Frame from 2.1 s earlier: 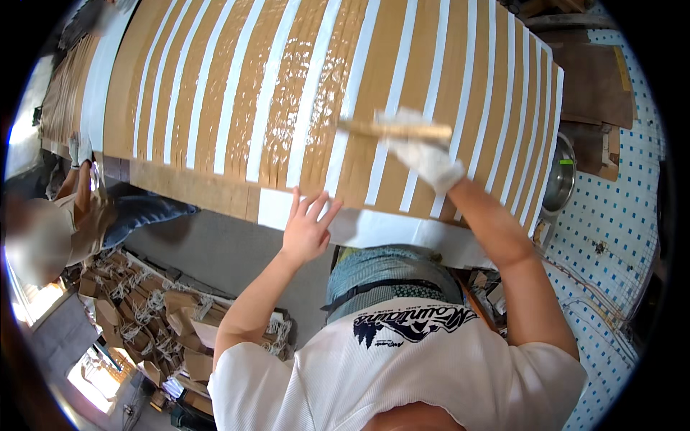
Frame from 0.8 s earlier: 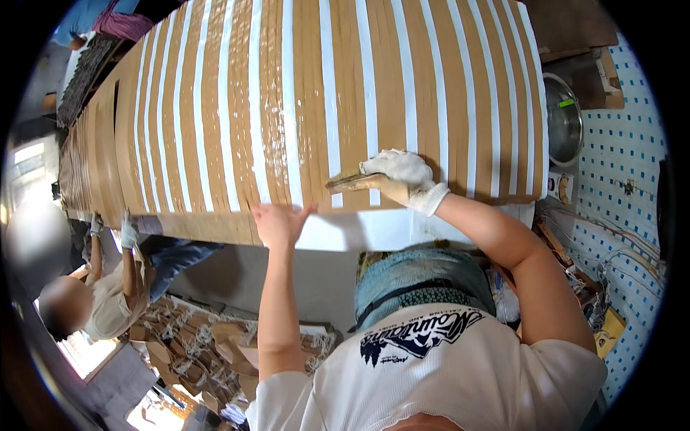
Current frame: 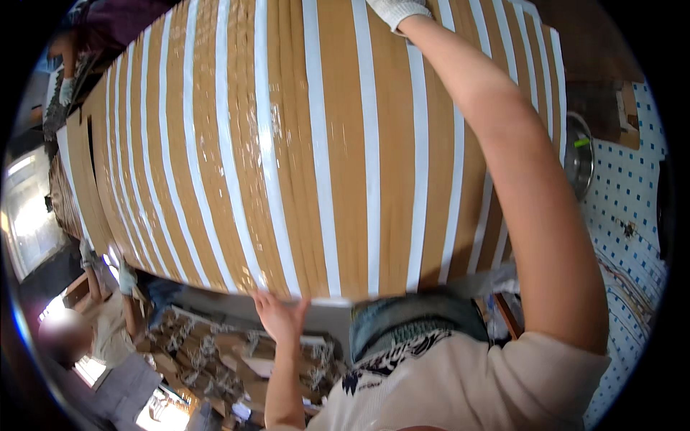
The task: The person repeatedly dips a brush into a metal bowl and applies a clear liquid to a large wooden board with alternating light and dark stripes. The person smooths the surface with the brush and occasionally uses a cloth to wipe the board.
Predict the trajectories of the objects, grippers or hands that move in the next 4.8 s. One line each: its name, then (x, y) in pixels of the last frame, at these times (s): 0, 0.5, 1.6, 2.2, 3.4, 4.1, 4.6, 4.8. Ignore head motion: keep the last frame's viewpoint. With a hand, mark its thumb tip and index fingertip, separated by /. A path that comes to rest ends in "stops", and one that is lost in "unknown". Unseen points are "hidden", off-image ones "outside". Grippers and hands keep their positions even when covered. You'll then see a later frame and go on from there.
wide wooden-handled brush: (370, 196) (383, 288) (397, 182) outside outside outside outside (159, 64)
left hand: (309, 301)/(262, 290) (305, 283)/(255, 278) (307, 287)/(272, 281) (310, 301)/(259, 294) (323, 303)/(268, 296) (319, 297)/(265, 292) stops
right hand: outside (388, 271)/(383, 265) (411, 202)/(424, 184) outside outside outside outside (164, 84)/(190, 73)

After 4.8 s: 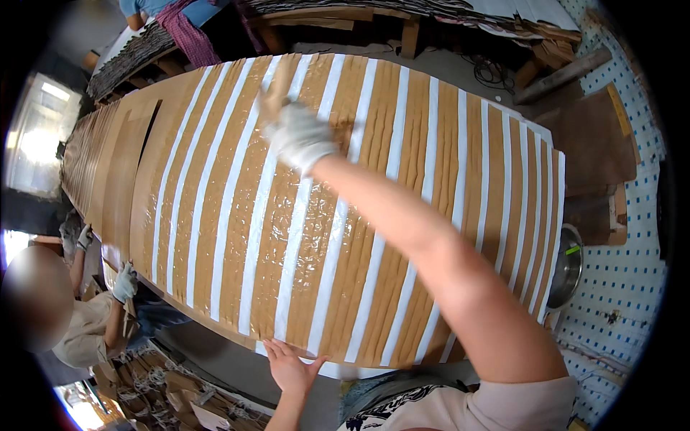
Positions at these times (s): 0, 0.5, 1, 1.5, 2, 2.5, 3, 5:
wide wooden-handled brush: (275, 99) (458, 136) (407, 138) (399, 182) (463, 214) (419, 252) (436, 238) (406, 355)
left hand: (327, 360)/(273, 340) (321, 354)/(270, 335) (328, 354)/(273, 335) (326, 353)/(271, 335) (327, 349)/(286, 335) (328, 350)/(277, 331) (322, 357)/(284, 338) (328, 346)/(268, 328)
right hand: (274, 120)/(294, 122) (450, 146)/(460, 145) (396, 156)/(409, 161) (389, 202)/(407, 201) (454, 225)/(459, 227) (411, 268)/(421, 261) (440, 258)/(449, 232) (415, 355)/(411, 343)

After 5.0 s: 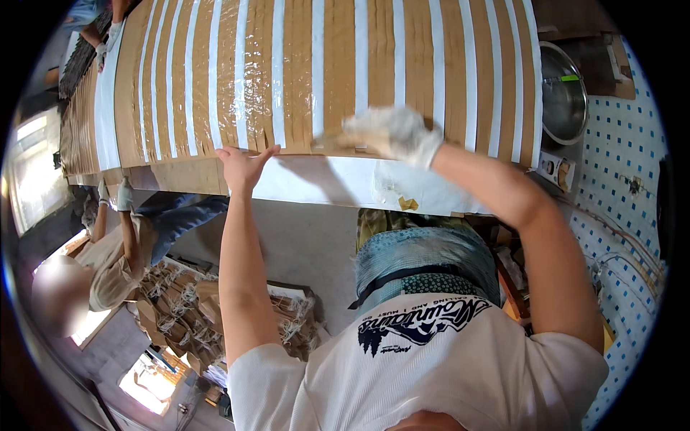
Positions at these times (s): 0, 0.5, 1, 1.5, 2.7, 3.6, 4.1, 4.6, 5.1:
wide wooden-handled brush: (354, 140) (379, 144) (386, 75) outside (545, 107) (571, 119) (456, 34) outside outside
left hand: (277, 150)/(222, 148) (278, 151)/(224, 149) (278, 155)/(226, 151) (274, 156)/(224, 150) (355, 162)/(314, 158) (390, 156)/(347, 145) (357, 147)/(305, 140) (355, 161)/(305, 151) (354, 168)/(302, 155)
right hand: (364, 138)/(358, 126) (381, 125)/(381, 116) (397, 73)/(396, 57) outside (546, 113)/(547, 122) (574, 119)/(566, 116) (466, 47)/(466, 46) outside outside

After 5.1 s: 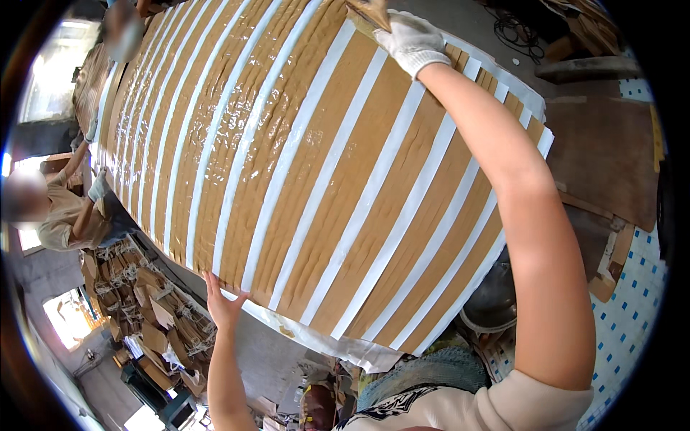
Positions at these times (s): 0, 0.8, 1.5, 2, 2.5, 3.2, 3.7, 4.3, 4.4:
wide wooden-handled brush: (370, 13) (365, 71) (337, 180) (285, 290) (295, 286) (384, 136) (405, 101) (431, 23) (438, 8)
left hand: (247, 297)/(209, 273) (245, 303)/(208, 279) (248, 293)/(207, 273) (255, 291)/(223, 276) (255, 288)/(222, 271) (247, 299)/(202, 273) stops
right hand: (367, 40)/(370, 33) (374, 72)/(385, 70) (331, 204)/(341, 192) (293, 296)/(293, 286) (300, 298)/(308, 285) (387, 159)/(401, 154) (420, 124)/(425, 117) (436, 44)/(446, 32) (432, 34)/(441, 23)

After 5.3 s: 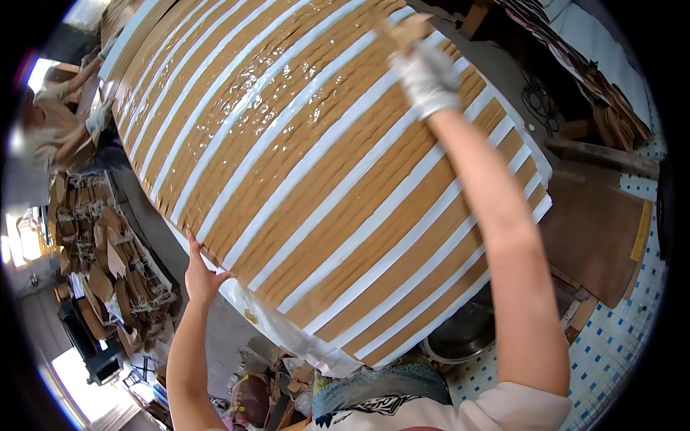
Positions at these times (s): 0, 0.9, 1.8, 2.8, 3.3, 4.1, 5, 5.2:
wide wooden-handled brush: (399, 32) (275, 290) (255, 218) (313, 304) (174, 187) (184, 139) hidden hidden
left hand: (233, 272)/(196, 232) (238, 265)/(196, 227) (198, 228)/(192, 207) (193, 226)/(186, 201) (191, 226)/(184, 202) (218, 234)/(183, 204) (215, 232)/(182, 203) (202, 231)/(178, 208)
right hand: (401, 56)/(410, 53) (296, 287)/(285, 271) (256, 240)/(270, 219) (313, 309)/(309, 294) (170, 185)/(176, 172) (197, 132)/(201, 125) (221, 96)/(220, 95) (251, 132)/(249, 126)

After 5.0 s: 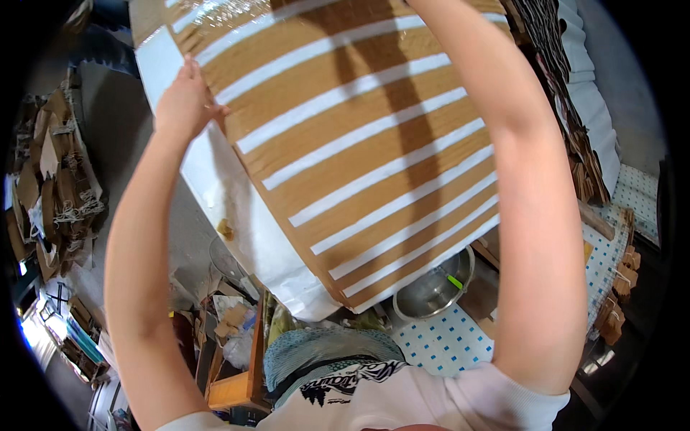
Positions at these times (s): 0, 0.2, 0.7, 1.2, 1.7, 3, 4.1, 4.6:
wide wooden-handled brush: hidden hidden (431, 235) outside (475, 162) (518, 43) outside (514, 111)
left hand: (222, 112)/(193, 65) (201, 108)/(180, 71) (205, 112)/(184, 67) (211, 122)/(183, 70) (215, 126)/(184, 75) (194, 135)/(174, 81) (190, 122)/(177, 74) (193, 123)/(174, 77)
right hand: outside (367, 12)/(361, 7) (437, 221)/(433, 219) outside (470, 168)/(472, 156) (516, 33)/(511, 42) (414, 12)/(410, 19) (504, 106)/(496, 113)

